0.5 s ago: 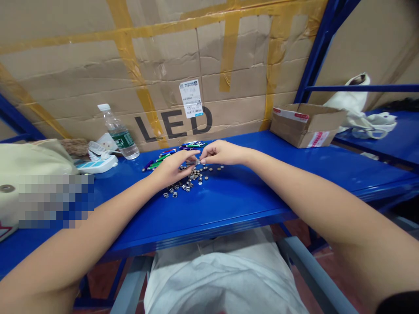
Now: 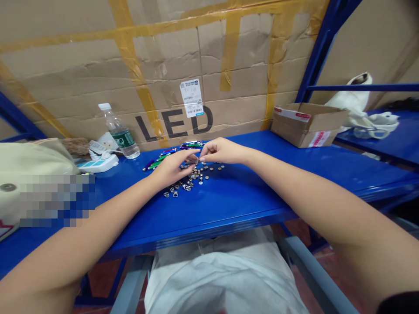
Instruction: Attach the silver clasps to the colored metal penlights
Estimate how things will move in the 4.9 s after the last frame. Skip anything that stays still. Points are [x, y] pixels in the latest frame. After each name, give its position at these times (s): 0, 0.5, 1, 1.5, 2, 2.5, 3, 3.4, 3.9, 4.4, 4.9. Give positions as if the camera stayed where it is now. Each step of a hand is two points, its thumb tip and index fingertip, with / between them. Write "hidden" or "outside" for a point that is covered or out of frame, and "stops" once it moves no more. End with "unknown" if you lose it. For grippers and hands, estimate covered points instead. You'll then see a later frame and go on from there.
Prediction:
silver penlight: [191, 160] [189, 161] [189, 161] [189, 161] [189, 160] [189, 157] [183, 153] [183, 154] [184, 156] stops
silver button cell: hidden hidden [207, 167] [207, 162] [197, 159] [198, 154] hidden hidden hidden hidden hidden
silver button cell: hidden hidden hidden hidden hidden hidden hidden hidden hidden [195, 171] [197, 157]
left hand: [193, 165]/[199, 152] [193, 164]/[199, 152] [193, 165]/[199, 152] [193, 165]/[199, 154] [193, 165]/[198, 150] [193, 163]/[196, 146] [188, 158]/[189, 142] [189, 160]/[191, 144] [190, 160]/[193, 146] [190, 160]/[192, 145] [192, 163]/[195, 148]
right hand: [201, 160]/[203, 161] [204, 162]/[206, 161] [210, 169]/[209, 167] [209, 165]/[208, 164] [200, 161]/[199, 158] [203, 155]/[199, 155] [204, 163]/[199, 162] [205, 177]/[200, 180] [195, 172]/[193, 173] [198, 171]/[196, 174] [198, 156]/[198, 158]

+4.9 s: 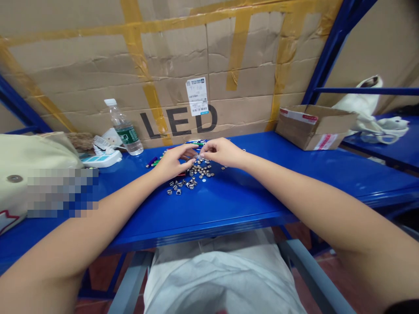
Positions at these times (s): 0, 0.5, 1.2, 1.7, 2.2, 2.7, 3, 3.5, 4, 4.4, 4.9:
silver penlight: [190, 155] [191, 155] [183, 151] [188, 154] [193, 155] [194, 154] [194, 155] [195, 157] [195, 155] [199, 157] [197, 158]
silver button cell: hidden hidden [190, 171] [197, 156] [201, 153] [200, 154] hidden hidden hidden hidden hidden
left hand: [196, 161]/[199, 147] [197, 161]/[200, 146] [190, 153]/[191, 138] [193, 158]/[195, 143] [196, 158]/[196, 145] [198, 157]/[195, 151] [199, 156]/[195, 161] [199, 157]/[193, 169] [198, 156]/[192, 166] [200, 160]/[191, 162] [198, 159]/[192, 167]
right hand: [203, 154]/[202, 157] [200, 153]/[200, 154] [195, 170]/[190, 172] [200, 157]/[196, 159] [204, 153]/[201, 153] [202, 154]/[201, 154] [200, 153]/[200, 153] [203, 155]/[202, 157] [203, 153]/[203, 158] [201, 157]/[209, 161] [203, 157]/[208, 161]

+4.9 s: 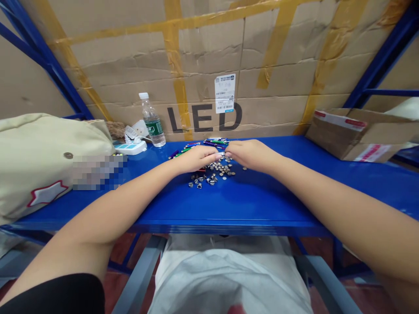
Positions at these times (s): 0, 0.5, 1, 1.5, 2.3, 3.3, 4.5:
silver penlight: [220, 154] [222, 148] [212, 148] [215, 152] [216, 152] [222, 152] [223, 141]
end cap with silver clasp: hidden hidden [264, 154] [269, 157] [228, 156] [227, 150] [235, 140]
left hand: [221, 155]/[214, 163] [224, 150]/[217, 155] [216, 150]/[213, 153] [219, 154]/[214, 157] [226, 153]/[216, 159] [227, 150]/[225, 165] [226, 142]/[227, 136]
right hand: [226, 154]/[230, 158] [228, 141]/[232, 154] [266, 154]/[262, 154] [274, 160]/[276, 161] [230, 161]/[233, 162] [229, 150]/[230, 147] [235, 138]/[236, 134]

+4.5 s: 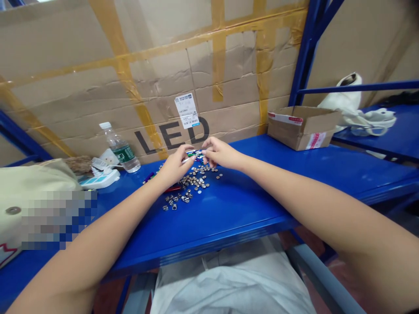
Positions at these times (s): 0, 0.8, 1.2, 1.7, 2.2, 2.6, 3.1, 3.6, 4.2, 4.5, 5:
blue penlight: hidden hidden hidden hidden hidden [159, 189] [158, 189] [162, 180] [179, 181] stops
silver button cell: hidden hidden hidden hidden [218, 175] [218, 175] [219, 177] [207, 171] [189, 176] stops
left hand: [195, 158]/[195, 152] [197, 163]/[197, 162] [197, 161]/[196, 162] [189, 151]/[188, 150] [181, 163]/[179, 165] [169, 183]/[172, 182] [164, 186]/[163, 187] [167, 182]/[165, 181] [183, 184]/[183, 182] stops
right hand: [202, 152]/[202, 149] [202, 158]/[200, 161] [202, 155]/[199, 158] [218, 145]/[212, 138] [217, 166]/[215, 167] [220, 177]/[216, 176] [221, 179]/[217, 178] [210, 174]/[207, 173] [189, 179]/[188, 177] [189, 180]/[187, 178] [190, 180]/[184, 176]

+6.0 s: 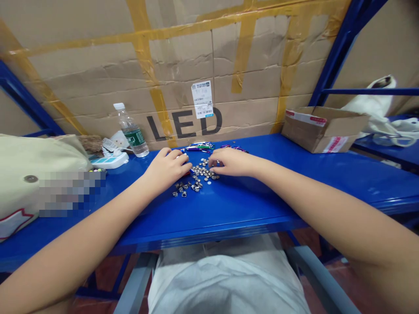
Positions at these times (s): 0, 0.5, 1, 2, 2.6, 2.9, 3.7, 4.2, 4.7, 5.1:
blue penlight: [185, 163] [194, 169] [193, 169] [194, 170] [196, 166] stops
silver button cell: hidden hidden hidden [217, 172] [204, 159] [201, 160] hidden hidden hidden hidden
silver button cell: hidden hidden hidden hidden hidden hidden hidden [212, 176] [202, 162] [199, 164]
left hand: [185, 165]/[189, 168] [192, 170]/[195, 167] [194, 172]/[198, 167] [195, 175]/[198, 169] [196, 172]/[199, 165] [198, 172]/[200, 165] [194, 169]/[197, 164] [194, 171]/[197, 166] stops
right hand: [213, 170]/[210, 171] [214, 179]/[213, 179] [218, 168]/[216, 168] [222, 173]/[219, 178] [204, 160]/[203, 160] [203, 160]/[202, 161] [210, 160]/[207, 161] [213, 177]/[212, 178] [203, 162]/[205, 163] [205, 164]/[202, 167]

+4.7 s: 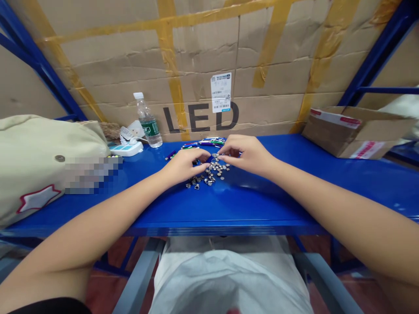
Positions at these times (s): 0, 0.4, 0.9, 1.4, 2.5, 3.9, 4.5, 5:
blue penlight: [207, 160] [208, 160] [205, 160] [206, 161] [207, 163] [208, 163] [194, 152] [194, 157]
silver button cell: hidden hidden hidden hidden [227, 166] [215, 162] hidden hidden
left hand: [209, 165]/[211, 160] [209, 165]/[211, 160] [207, 165]/[209, 158] [208, 166]/[210, 160] [208, 168]/[211, 162] [210, 168]/[211, 163] [201, 153]/[200, 148] [203, 157]/[203, 153]
right hand: [219, 156]/[220, 157] [220, 158]/[217, 160] [231, 172]/[229, 171] [230, 168]/[227, 169] [228, 166]/[226, 165] [219, 163]/[215, 162] [210, 166]/[206, 166] [212, 160]/[211, 163]

